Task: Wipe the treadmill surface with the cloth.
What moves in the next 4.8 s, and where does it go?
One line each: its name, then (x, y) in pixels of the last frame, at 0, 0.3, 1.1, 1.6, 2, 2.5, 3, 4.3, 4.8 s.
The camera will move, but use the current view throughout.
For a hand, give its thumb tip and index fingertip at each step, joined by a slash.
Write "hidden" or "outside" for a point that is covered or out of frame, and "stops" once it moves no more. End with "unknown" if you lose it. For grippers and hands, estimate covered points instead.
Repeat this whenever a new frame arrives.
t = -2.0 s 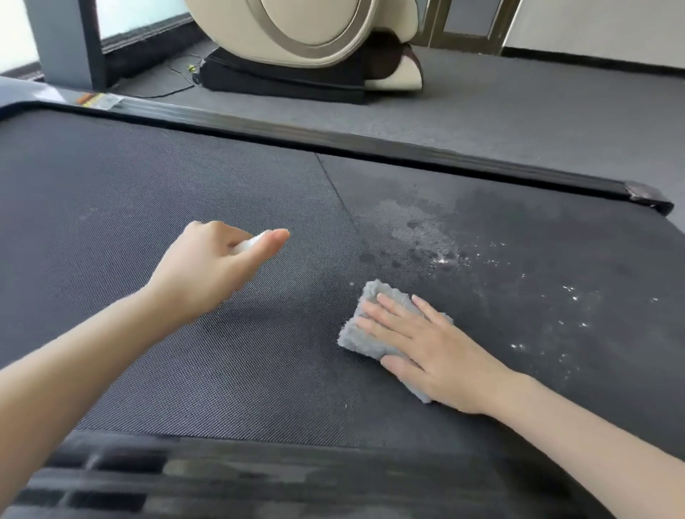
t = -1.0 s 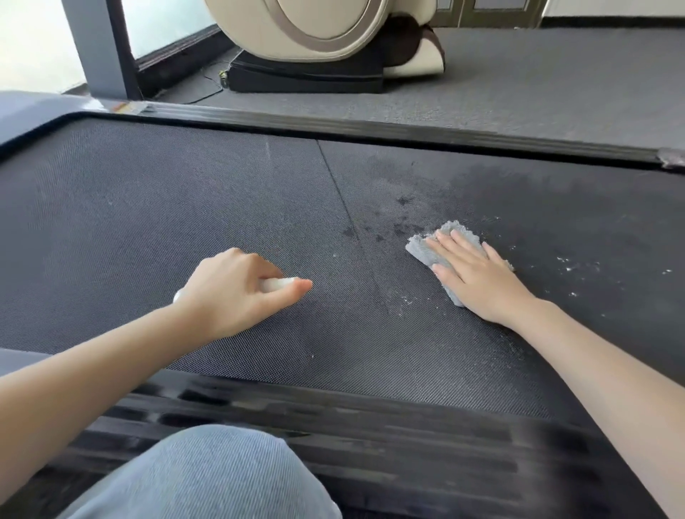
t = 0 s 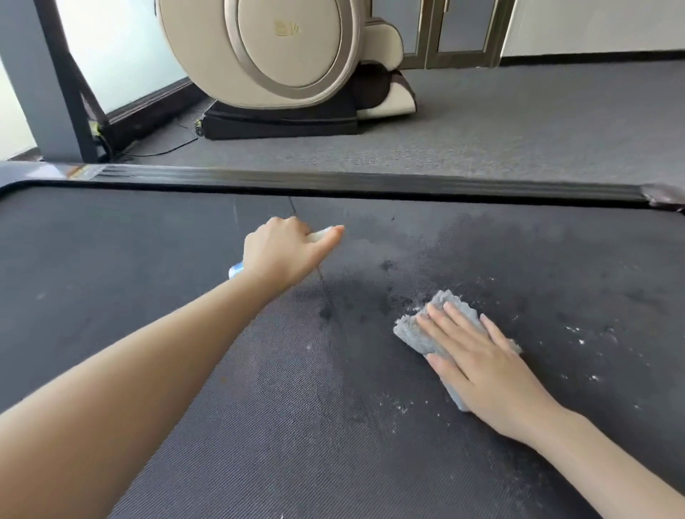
gray cleaning cloth: (447, 340) (447, 340) (441, 298) (402, 207) (361, 271) (379, 208) (266, 330) (283, 416) (389, 267)
white and blue spray bottle: (300, 244) (308, 219) (341, 205) (280, 222) (279, 218) (251, 233) (223, 231) (188, 285) (193, 294)
left hand: (337, 223)/(298, 255) (354, 188)/(324, 221) (380, 183)/(348, 212) (313, 214)/(273, 240) (313, 208)/(268, 234) (281, 226)/(238, 251) (259, 221)/(211, 251) (235, 274)/(172, 304) (239, 286)/(179, 313)
right hand: (444, 352)/(418, 308) (431, 345)/(420, 317) (428, 300)/(413, 281) (379, 209)/(386, 197) (358, 282)/(339, 257) (353, 205)/(369, 197) (268, 362)/(241, 329) (282, 462)/(253, 412) (372, 266)/(370, 247)

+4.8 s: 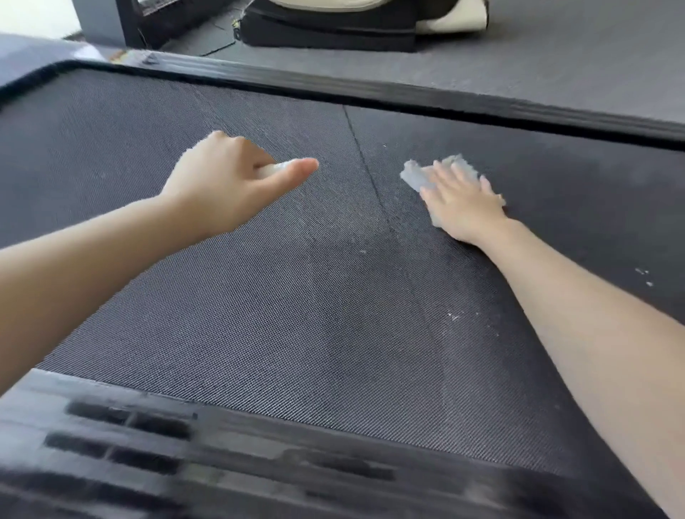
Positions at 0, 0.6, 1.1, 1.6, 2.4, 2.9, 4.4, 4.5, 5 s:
gray cleaning cloth: (447, 187) (478, 251) (468, 356) (455, 316) (399, 224) (388, 324) (399, 307) (407, 314) (387, 234)
white and blue spray bottle: (264, 171) (321, 215) (328, 215) (329, 222) (267, 227) (282, 214) (288, 207) (282, 207) (289, 197)
left hand: (316, 164)/(245, 194) (379, 214)/(299, 235) (391, 213)/(305, 233) (390, 218)/(305, 239) (318, 222)/(246, 244) (336, 206)/(263, 233) (340, 196)/(268, 225) (333, 200)/(264, 228) (345, 189)/(268, 214)
right hand: (431, 184)/(429, 165) (465, 263)/(437, 240) (468, 391)/(432, 337) (443, 348)/(414, 290) (386, 232)/(371, 201) (386, 347)/(355, 311) (384, 330)/(359, 287) (396, 339)/(369, 295) (368, 243)/(352, 214)

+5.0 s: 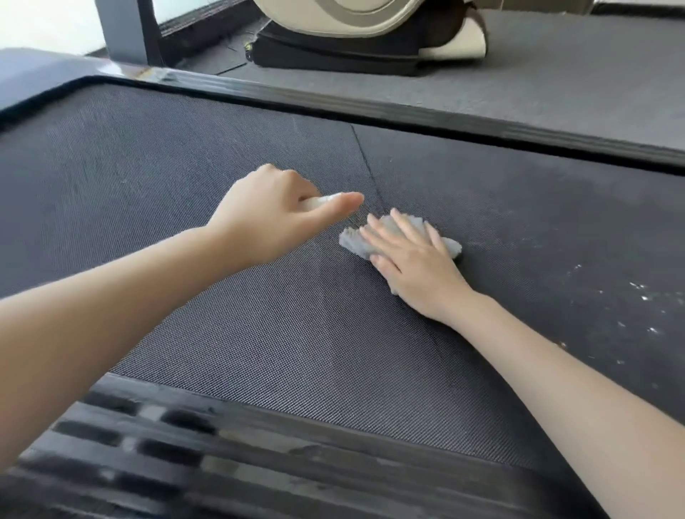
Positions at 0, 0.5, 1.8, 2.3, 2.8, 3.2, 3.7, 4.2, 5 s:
gray cleaning cloth: (394, 244) (478, 281) (486, 251) (380, 255) (376, 274) (428, 229) (402, 233) (462, 248) (456, 241)
white and blue spray bottle: (307, 204) (298, 215) (300, 206) (308, 202) (304, 197) (287, 200) (301, 206) (324, 231) (312, 215)
left hand: (360, 198)/(285, 220) (349, 209)/(281, 235) (350, 199)/(283, 226) (357, 195)/(288, 222) (357, 188)/(288, 216) (337, 193)/(272, 223) (351, 204)/(285, 228) (378, 229)/(313, 242) (374, 201)/(307, 226)
right hand: (376, 252)/(361, 224) (472, 290)/(451, 253) (469, 258)/(455, 235) (381, 270)/(362, 236) (365, 284)/(351, 252) (413, 237)/(404, 212) (389, 242)/(382, 213) (448, 256)/(443, 226) (438, 244)/(435, 217)

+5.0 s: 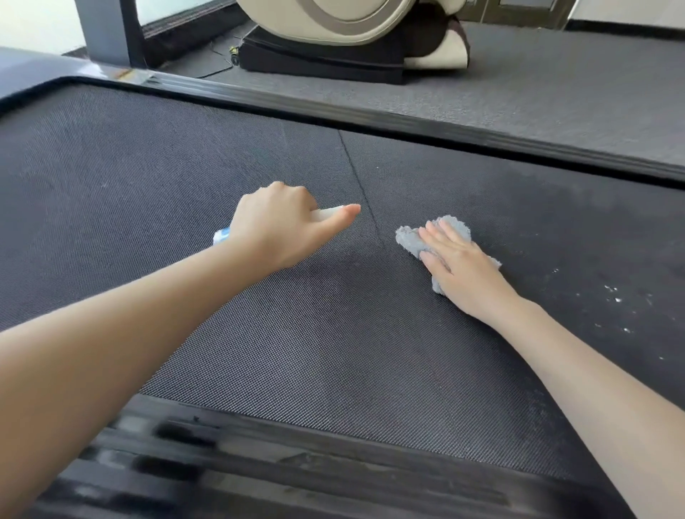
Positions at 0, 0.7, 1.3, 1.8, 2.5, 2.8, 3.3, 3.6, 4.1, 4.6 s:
gray cleaning cloth: (441, 246) (406, 238) (336, 295) (362, 271) (364, 376) (494, 240) (282, 305) (482, 207) (308, 228) (427, 160)
white and blue spray bottle: (300, 220) (265, 208) (267, 208) (267, 209) (298, 233) (277, 232) (285, 209) (285, 197) (298, 163) (316, 167)
left hand: (362, 208)/(295, 232) (317, 195)/(252, 227) (320, 199)/(250, 228) (318, 204)/(248, 228) (353, 231)/(281, 249) (328, 230)/(258, 250) (333, 203)/(262, 227) (332, 189)/(267, 214) (339, 156)/(279, 183) (355, 160)/(298, 183)
right hand: (424, 249)/(421, 223) (393, 254)/(379, 228) (333, 318)/(311, 287) (352, 288)/(333, 258) (368, 408)/(336, 368) (491, 246)/(467, 231) (284, 328)/(254, 292) (476, 223)/(453, 202) (306, 241)/(284, 218) (414, 158)/(416, 146)

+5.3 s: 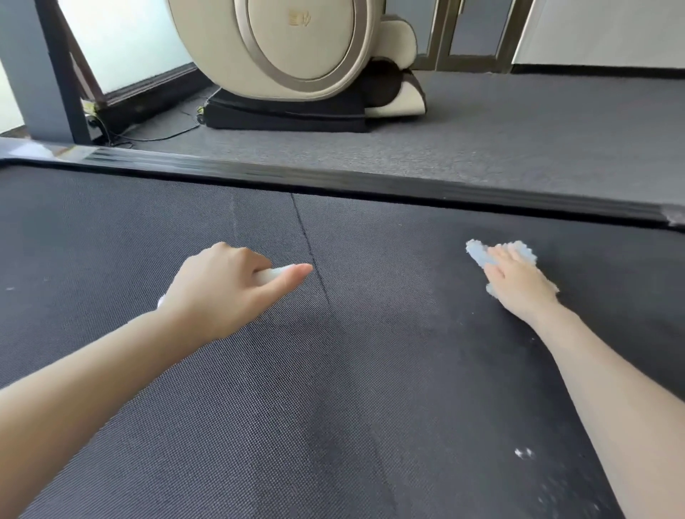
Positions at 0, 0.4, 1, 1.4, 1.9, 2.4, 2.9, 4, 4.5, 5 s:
gray cleaning cloth: (506, 263) (470, 303) (477, 314) (598, 392) (599, 384) (605, 383) (608, 385) (608, 384) (484, 360) (378, 339)
white and blue spray bottle: (259, 277) (287, 305) (271, 355) (322, 356) (452, 473) outside (442, 456) (384, 263) (372, 210) (348, 207)
left hand: (306, 272)/(238, 294) (347, 298)/(259, 324) (336, 362)/(252, 370) (395, 368)/(300, 367) (548, 504)/(413, 473) outside (548, 468)/(411, 455) (445, 239)/(390, 266) (420, 182)/(382, 204) (395, 183)/(353, 213)
right hand: (496, 264)/(490, 251) (455, 310)/(447, 276) (458, 322)/(451, 290) (580, 401)/(573, 353) (580, 389)/(563, 344) (588, 393)/(565, 347) (586, 395)/(564, 347) (590, 389)/(556, 354) unknown

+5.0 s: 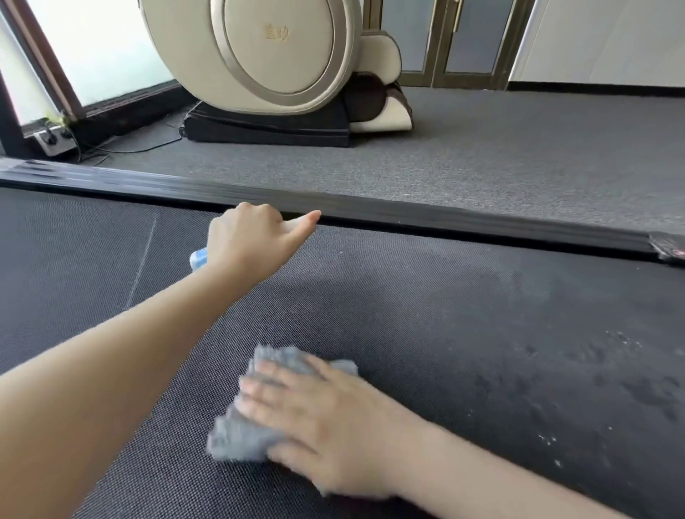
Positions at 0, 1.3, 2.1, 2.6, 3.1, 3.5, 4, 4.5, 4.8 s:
gray cleaning cloth: (273, 407) (325, 305) (360, 250) outside (434, 311) outside (488, 436) (534, 418) outside
white and blue spray bottle: (262, 235) (258, 255) (243, 271) (230, 327) (205, 394) (228, 473) outside outside outside
left hand: (317, 209)/(272, 242) (307, 245)/(247, 270) (290, 262)/(229, 286) (286, 313)/(214, 342) (273, 386)/(183, 407) (310, 479)/(204, 475) outside outside outside
right hand: (255, 418)/(238, 384) (317, 327)/(301, 297) (337, 259)/(335, 234) outside (419, 320)/(409, 286) outside (464, 458)/(428, 417) (522, 427)/(497, 381) outside

